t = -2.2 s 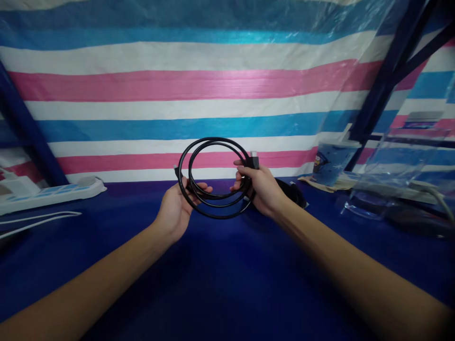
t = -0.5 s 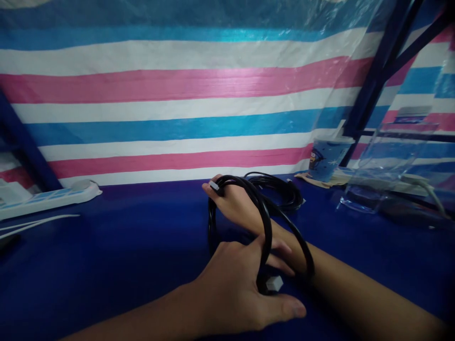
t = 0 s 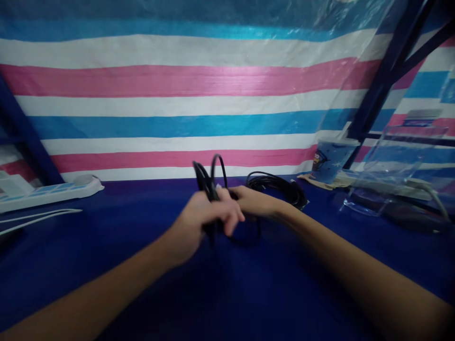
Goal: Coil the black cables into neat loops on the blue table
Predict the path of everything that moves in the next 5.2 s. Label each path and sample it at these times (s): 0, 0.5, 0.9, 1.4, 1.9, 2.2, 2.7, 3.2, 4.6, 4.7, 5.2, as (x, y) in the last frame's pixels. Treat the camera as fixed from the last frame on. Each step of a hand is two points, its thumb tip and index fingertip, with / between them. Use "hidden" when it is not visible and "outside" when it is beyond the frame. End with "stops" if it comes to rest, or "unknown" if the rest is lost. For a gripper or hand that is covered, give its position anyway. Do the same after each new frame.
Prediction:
black HDMI cable: (222, 199) (226, 207) (215, 198) (220, 186) (219, 195) (216, 201) (218, 197) (215, 198) (216, 205) (216, 205) (211, 202)
left hand: (237, 205)/(225, 227) (220, 203)/(202, 232) (205, 179)/(204, 177) (200, 169)/(210, 173) (209, 171)/(200, 207) (211, 180)/(199, 207) (207, 181)/(212, 212) (200, 172)/(209, 191) (205, 184)/(192, 206) (204, 184)/(183, 209) (205, 197)/(181, 208)
right hand: (222, 209)/(224, 208) (232, 164)/(216, 173) (230, 166)/(232, 173) (240, 162)/(237, 161) (230, 177)/(232, 187) (233, 187)/(231, 189) (236, 194)/(227, 179) (240, 191)/(225, 175) (218, 185)/(230, 191) (219, 186)/(232, 194) (213, 201)/(236, 206)

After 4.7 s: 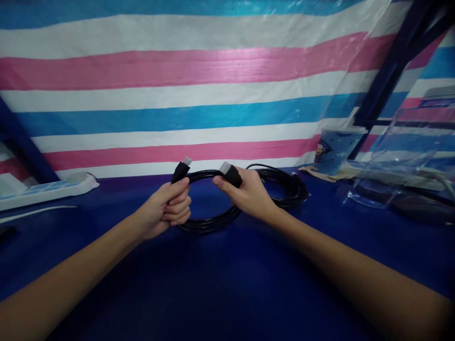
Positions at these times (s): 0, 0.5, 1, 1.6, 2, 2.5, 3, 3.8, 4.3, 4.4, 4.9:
black HDMI cable: (208, 200) (203, 197) (207, 199) (197, 185) (203, 194) (203, 193) (194, 201) (231, 188) (272, 180) stops
left hand: (192, 178)/(171, 206) (196, 192)/(170, 204) (198, 182)/(180, 201) (183, 161)/(165, 189) (185, 170)/(172, 195) (190, 179)/(173, 208) (186, 177)/(174, 192) (221, 165)/(212, 177) (262, 174)/(255, 170) (262, 176)/(255, 165) (262, 158)/(256, 161)
right hand: (210, 179)/(225, 188) (204, 196)/(230, 200) (213, 177)/(231, 191) (207, 174)/(228, 195) (207, 183)/(225, 196) (213, 179)/(227, 191) (195, 200)/(219, 218) (231, 166)/(246, 170) (282, 176)/(279, 169) (282, 176)/(280, 172) (284, 159)/(285, 156)

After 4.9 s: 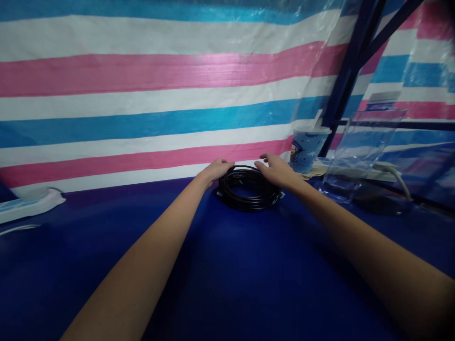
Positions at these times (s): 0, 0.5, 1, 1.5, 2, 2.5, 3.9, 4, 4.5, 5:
right hand: (256, 162)/(259, 158) (159, 320)/(138, 258) (187, 269)/(168, 230) (198, 271)/(173, 224) (196, 272)/(173, 232) (191, 269)/(174, 237) (198, 219)/(183, 217) (198, 219)/(182, 217) (198, 222)/(192, 228) (200, 222)/(199, 232)

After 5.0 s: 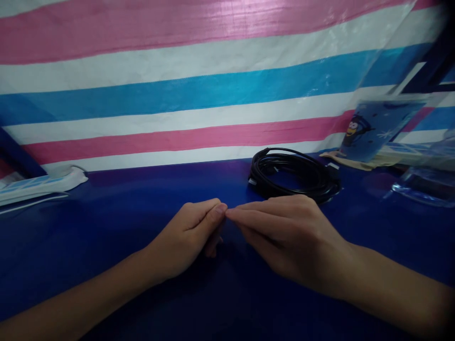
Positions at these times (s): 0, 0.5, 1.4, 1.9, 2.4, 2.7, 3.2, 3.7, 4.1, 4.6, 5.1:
black HDMI cable: (294, 175) (294, 175) (294, 175) (294, 175) (290, 174) (291, 179) (221, 157) (300, 163) hidden hidden hidden
bundle of coiled black cables: (295, 180) (295, 180) (295, 180) (295, 180) (290, 179) (288, 182) (174, 177) (142, 180) (216, 201) (207, 192) (157, 157)
left hand: (227, 205)/(217, 240) (230, 206)/(221, 240) (236, 227)/(220, 249) (240, 242)/(232, 259) (245, 240)/(233, 259) (248, 222)/(243, 234) (174, 141)/(189, 159) (128, 130)/(131, 158) (220, 212)/(221, 237) (232, 213)/(221, 209) (68, 95)/(84, 134)
right hand: (244, 223)/(240, 235) (240, 221)/(232, 229) (232, 236)/(238, 242) (225, 242)/(252, 249) (264, 205)/(283, 200) (265, 205)/(271, 201) (207, 152)/(231, 177) (318, 86)/(312, 123) (228, 216)/(221, 210) (211, 174)/(205, 185) (296, 97)/(296, 119)

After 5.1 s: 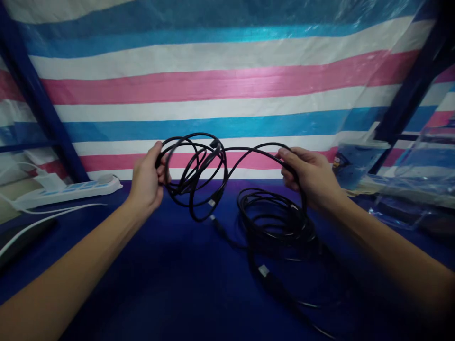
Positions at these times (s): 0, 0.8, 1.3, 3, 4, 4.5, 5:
black HDMI cable: (277, 237) (277, 237) (278, 236) (253, 168) (247, 179) (318, 154) (262, 215)
bundle of coiled black cables: (196, 175) (221, 192) (181, 189) (157, 191) (163, 199) (156, 195) (154, 201)
left hand: (160, 141)/(165, 161) (230, 196)/(221, 164) (168, 177)/(160, 158) (149, 174)/(140, 173) (180, 165)/(182, 164) (149, 172)/(150, 167) (258, 257)/(254, 240)
right hand: (280, 150)/(281, 160) (229, 227)/(219, 190) (259, 255)/(264, 233) (344, 125)/(327, 146) (260, 167)/(264, 184) (396, 83)/(381, 111) (287, 197)/(284, 201)

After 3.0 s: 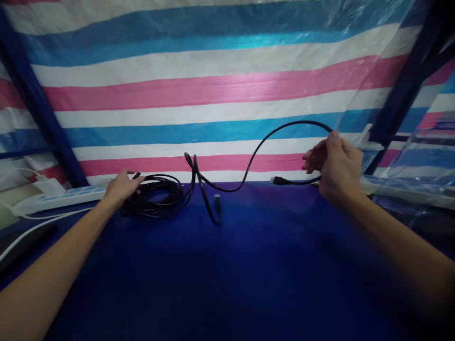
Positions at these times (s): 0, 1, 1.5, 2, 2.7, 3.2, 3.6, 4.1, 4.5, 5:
black HDMI cable: (249, 170) (241, 182) (309, 157) (255, 218) (248, 224) (236, 214) (239, 204) (225, 206) (231, 232) (271, 257)
bundle of coiled black cables: (155, 195) (159, 203) (153, 199) (150, 205) stops
left hand: (148, 178)/(139, 177) (177, 169)/(179, 167) (147, 175)/(148, 171) (254, 259)/(250, 243) (235, 235)/(234, 224) (222, 209)/(220, 200) (223, 185)/(214, 192) (204, 172)/(196, 195) (240, 203)/(235, 235) (245, 219)/(243, 214)
right hand: (335, 129)/(320, 149) (253, 171)/(258, 187) (377, 90)/(365, 117) (281, 200)/(278, 203) (262, 244)/(252, 239) (241, 223)/(224, 207) (252, 184)/(252, 170) (261, 172)/(261, 156) (243, 201)/(235, 192) (234, 197)/(230, 198)

